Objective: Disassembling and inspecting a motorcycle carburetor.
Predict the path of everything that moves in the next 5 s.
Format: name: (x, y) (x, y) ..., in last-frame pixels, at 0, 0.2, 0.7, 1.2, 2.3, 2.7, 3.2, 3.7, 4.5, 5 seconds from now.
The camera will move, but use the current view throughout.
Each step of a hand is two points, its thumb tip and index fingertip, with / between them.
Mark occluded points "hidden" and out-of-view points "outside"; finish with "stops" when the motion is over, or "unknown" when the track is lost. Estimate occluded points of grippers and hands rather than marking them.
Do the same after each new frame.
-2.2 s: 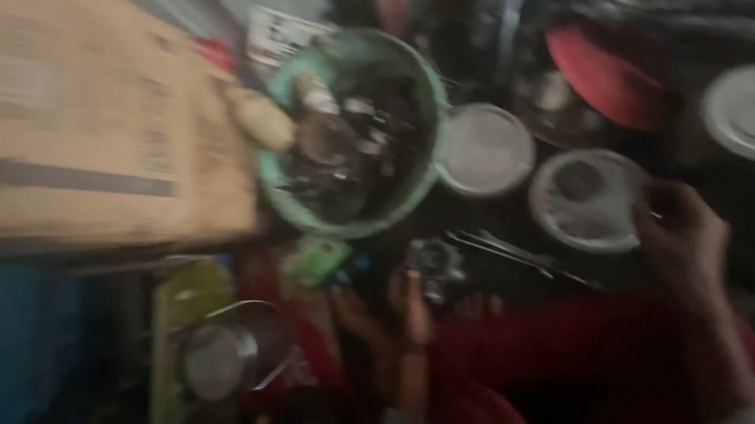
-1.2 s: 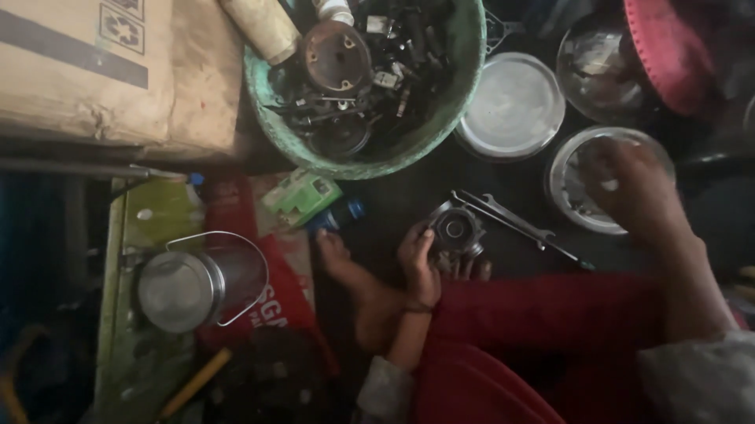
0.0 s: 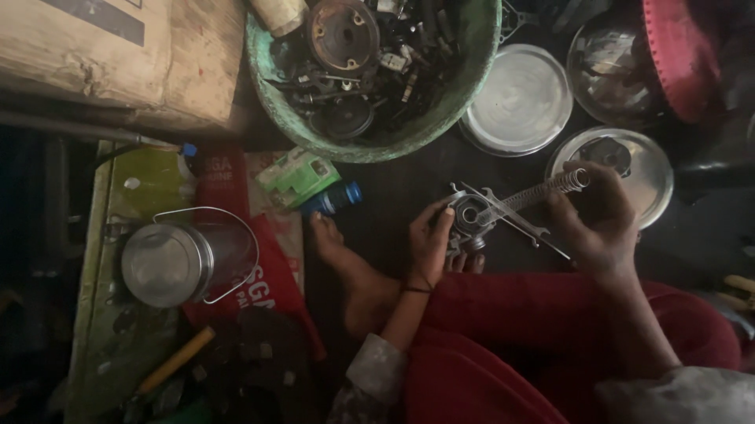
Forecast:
metal carburetor body: (471, 219) (474, 218) (475, 221) (487, 232) hidden hidden hidden hidden (481, 227) (487, 230)
long coil spring: (533, 194) (517, 197) (521, 200) (491, 227) (530, 222) (527, 218) (529, 228) (528, 229) (532, 228) (515, 227)
dark round carburetor cap: (605, 158) (605, 158) (605, 158) (605, 158) (610, 161) (664, 165) (556, 226) (548, 227) (544, 226) (535, 222)
left hand: (450, 210)/(456, 200) (454, 213)/(457, 200) (458, 217)/(458, 205) (500, 238)/(507, 195) (525, 235)/(534, 210) (523, 230)/(528, 207) (519, 235)/(532, 215) (513, 244)/(533, 218) (521, 240)/(530, 215) (511, 237)/(514, 211)
right hand: (551, 199)/(564, 173) (533, 198)/(544, 170) (537, 198)/(551, 173) (511, 225)/(519, 201) (606, 184)/(620, 139) (649, 185)/(675, 139) (578, 207)/(561, 205) (561, 208)/(555, 212) (555, 200)/(530, 219) (541, 205)/(535, 205)

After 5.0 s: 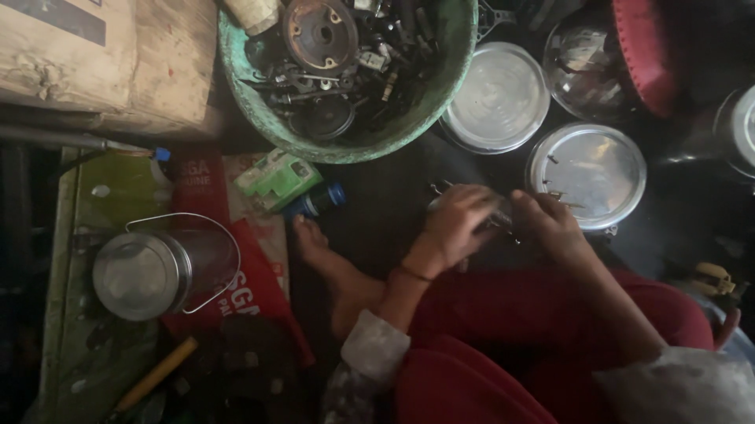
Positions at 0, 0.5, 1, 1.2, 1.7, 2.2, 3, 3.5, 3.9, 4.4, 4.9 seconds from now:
dark round carburetor cap: (519, 213) (514, 207) (518, 204) (525, 205) (512, 208) (501, 214) (487, 210) (486, 211) (489, 212) (503, 206) (501, 206)
left hand: (496, 228)/(499, 203) (484, 229)/(491, 207) (485, 236)/(499, 208) (487, 237)/(500, 206) (480, 232)/(493, 205) (481, 234)/(489, 209) (476, 227)/(483, 207) (479, 229)/(485, 202) (478, 228)/(483, 199) (490, 225)/(486, 203) (483, 225)/(482, 198)
right hand: (525, 196)/(518, 197) (509, 192)/(527, 188) (524, 182)/(525, 189) (533, 179)/(536, 187) (513, 190)/(520, 197) (503, 196)/(517, 195) (495, 188)/(501, 205) (496, 191)/(514, 179) (497, 196)/(510, 190) (512, 200)/(507, 187) (481, 213)/(496, 188)

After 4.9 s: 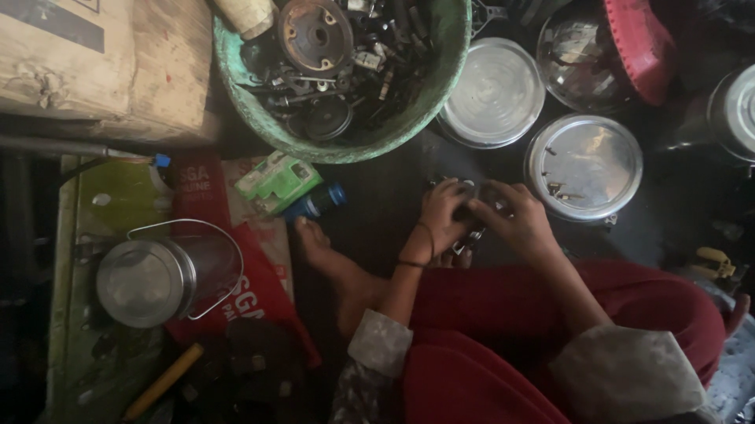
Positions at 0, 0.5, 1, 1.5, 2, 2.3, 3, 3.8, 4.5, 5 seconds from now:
dark round carburetor cap: (494, 200) (495, 200) (495, 198) (496, 196) (494, 200) (491, 202) (487, 199) (486, 200) (483, 203) (479, 204)
left hand: (477, 220)/(477, 192) (473, 228)/(468, 183) (471, 220)/(469, 194) (475, 219)/(476, 196) (469, 216)/(474, 196) (462, 212)/(471, 194) (466, 214)/(468, 193) (459, 211)/(463, 194) (448, 212)/(457, 195) (447, 216)/(456, 196)
right hand: (475, 208)/(489, 182) (476, 208)/(489, 184) (476, 207)/(486, 182) (480, 205)/(495, 176) (475, 209)/(487, 184) (471, 210)/(483, 185) (469, 207)/(481, 181) (466, 208)/(478, 183) (464, 216)/(476, 189) (460, 215)/(475, 188)

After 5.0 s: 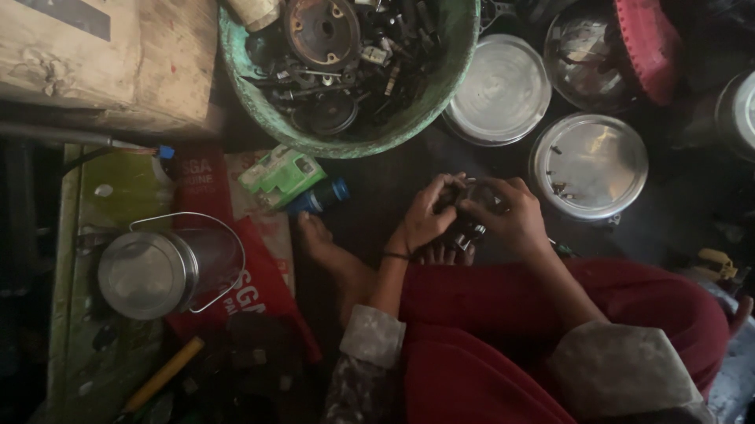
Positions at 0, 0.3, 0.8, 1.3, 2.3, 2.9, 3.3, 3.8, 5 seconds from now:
dark round carburetor cap: (485, 198) (482, 197) (470, 206) (472, 204) (481, 221) (485, 225) (487, 226) (489, 227) (483, 222)
left hand: (451, 209)/(461, 189) (470, 219)/(467, 181) (485, 223)/(464, 184) (486, 217)/(458, 194) (485, 231)/(464, 200) (487, 237)/(469, 203) stops
right hand: (465, 208)/(481, 181) (465, 209)/(481, 184) (476, 204)/(482, 188) (491, 202)/(495, 187) (513, 193)/(504, 170) (580, 155)/(593, 139) (620, 184)/(629, 165) (600, 182)/(605, 167) (505, 221)/(504, 201)

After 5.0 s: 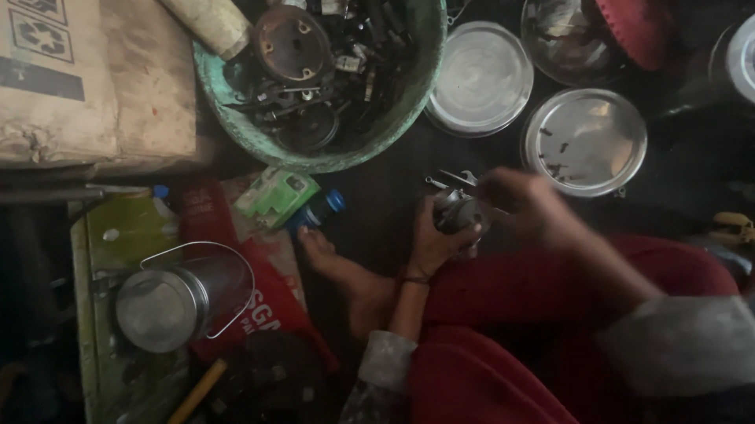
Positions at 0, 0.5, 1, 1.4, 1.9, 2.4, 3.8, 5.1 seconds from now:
left hand: (476, 231)/(450, 200) (477, 234)/(453, 203) (470, 226)/(451, 206) (470, 216)/(456, 201) (474, 219)/(454, 203) (480, 227)/(455, 204) (474, 221)/(456, 202) (471, 219)/(455, 204)
right hand: (485, 210)/(479, 190) (456, 223)/(453, 203) (452, 236)/(439, 206) (455, 235)/(440, 209) (457, 237)/(446, 213) (461, 239)/(450, 208) (456, 240)/(444, 206) (460, 231)/(448, 203)

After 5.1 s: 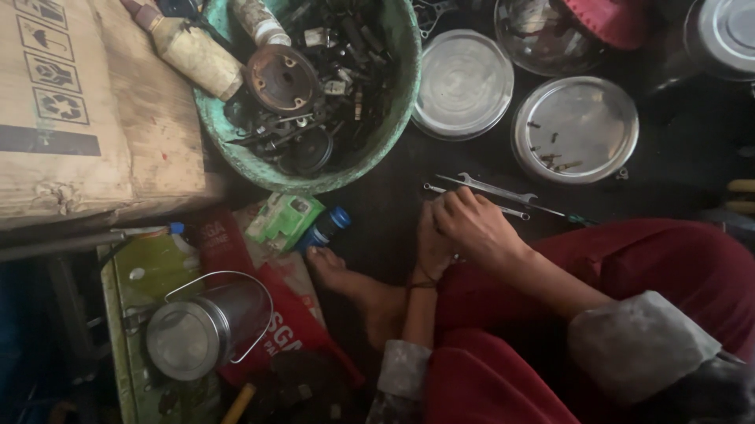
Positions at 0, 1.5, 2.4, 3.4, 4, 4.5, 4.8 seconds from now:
dark round carburetor cap: hidden hidden hidden (466, 213) (447, 206) (430, 202) (436, 204)
small dark screw: (533, 148) (533, 148) (533, 148) hidden hidden (456, 190) (458, 191)
left hand: (470, 215)/(453, 202) (475, 227)/(446, 204) (471, 222)/(445, 200) (471, 227)/(446, 201) (448, 217)/(436, 201) (422, 213)/(424, 200) (434, 214)/(427, 199)
right hand: (455, 229)/(440, 202) (453, 234)/(428, 202) (451, 232)/(432, 201) (543, 144)/(541, 117) (512, 160)/(508, 143) (464, 196)/(459, 175) (463, 197)/(456, 174)

